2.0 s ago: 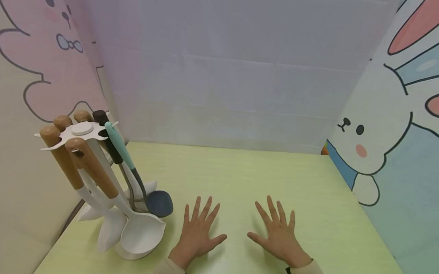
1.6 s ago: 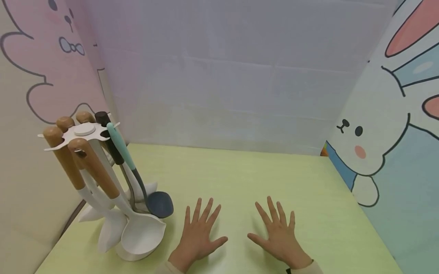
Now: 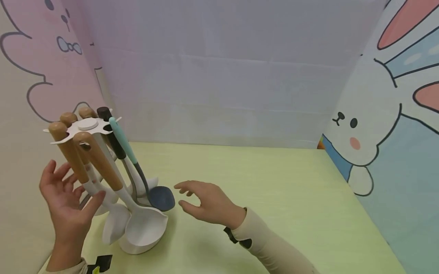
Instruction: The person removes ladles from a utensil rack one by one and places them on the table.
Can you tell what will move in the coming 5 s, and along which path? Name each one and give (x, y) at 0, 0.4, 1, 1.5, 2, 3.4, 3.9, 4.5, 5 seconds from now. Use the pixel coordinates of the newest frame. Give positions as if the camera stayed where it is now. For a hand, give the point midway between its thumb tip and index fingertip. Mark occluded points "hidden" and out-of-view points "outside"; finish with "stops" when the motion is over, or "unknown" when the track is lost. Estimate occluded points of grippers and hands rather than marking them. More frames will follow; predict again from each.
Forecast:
white utensil rack with hanging utensils: (110, 169) (111, 168) (112, 168) (124, 166) (152, 168) (223, 164) (230, 166) stops
white ladle with wooden handle: (122, 194) (122, 194) (123, 194) (135, 193) (163, 189) (235, 184) (243, 185) stops
dark ladle with mint handle: (137, 166) (137, 166) (137, 165) (146, 164) (175, 162) (245, 141) (253, 140) (251, 162) (251, 162)
steel ladle with black handle: (123, 161) (123, 161) (124, 161) (133, 160) (162, 157) (239, 131) (247, 132) (239, 155) (239, 155)
left hand: (79, 178) (104, 178) (116, 176) (127, 175) (155, 171) (223, 167) (230, 166) stops
right hand: (178, 196) (162, 199) (179, 194) (205, 190) (219, 181) (229, 158) (235, 158) stops

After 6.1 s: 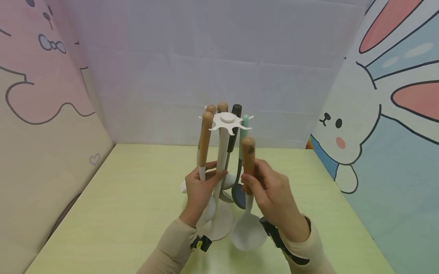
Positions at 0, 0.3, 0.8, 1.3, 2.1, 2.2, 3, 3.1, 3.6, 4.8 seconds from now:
white ladle with wooden handle: (249, 198) (258, 200) (275, 203) (297, 202) (319, 206) (322, 206) (328, 208) (327, 207) (325, 207) (318, 208)
right hand: (243, 173) (251, 177) (267, 179) (287, 174) (309, 175) (313, 175) (318, 178) (317, 177) (314, 178) (305, 181)

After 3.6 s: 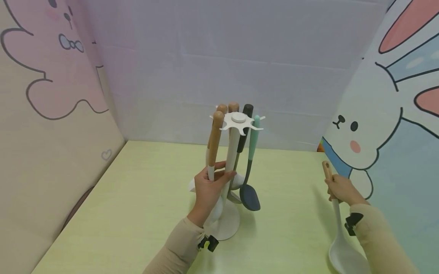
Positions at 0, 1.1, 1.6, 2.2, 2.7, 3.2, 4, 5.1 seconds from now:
white ladle with wooden handle: (338, 213) (330, 214) (327, 213) (324, 213) (320, 212) (322, 214) (329, 218) (329, 218)
left hand: (230, 169) (230, 169) (230, 169) (230, 169) (230, 169) (230, 170) (217, 169) (236, 110)
right hand: (326, 182) (316, 185) unknown

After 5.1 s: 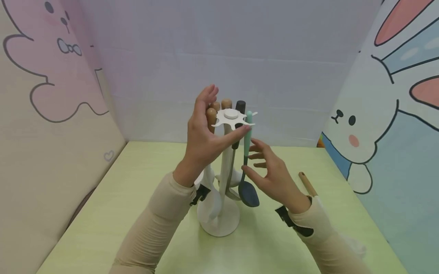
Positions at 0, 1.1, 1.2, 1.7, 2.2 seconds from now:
dark ladle with mint handle: (246, 160) (245, 162) (245, 163) (244, 167) (246, 170)
right hand: (246, 154) (243, 158) (243, 159) (242, 164) (244, 166)

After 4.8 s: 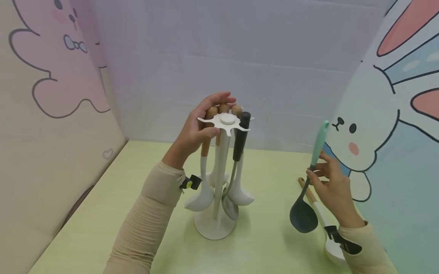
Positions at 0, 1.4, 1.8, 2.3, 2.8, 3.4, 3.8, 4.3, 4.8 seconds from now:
dark ladle with mint handle: (311, 172) (307, 199) (305, 204) (302, 207) (300, 209) (297, 211) stops
right hand: (312, 163) (305, 186) (301, 189) (298, 191) (297, 190) (292, 197) (292, 200) unknown

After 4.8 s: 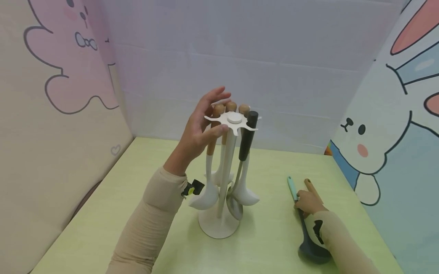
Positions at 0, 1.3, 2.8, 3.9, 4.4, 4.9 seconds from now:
steel ladle with black handle: (241, 164) (241, 164) (241, 161) (249, 163) (249, 166) (250, 173)
left hand: (224, 106) (229, 114) stops
right hand: (297, 202) (279, 143) (243, 144) (253, 143) (252, 147) (252, 155)

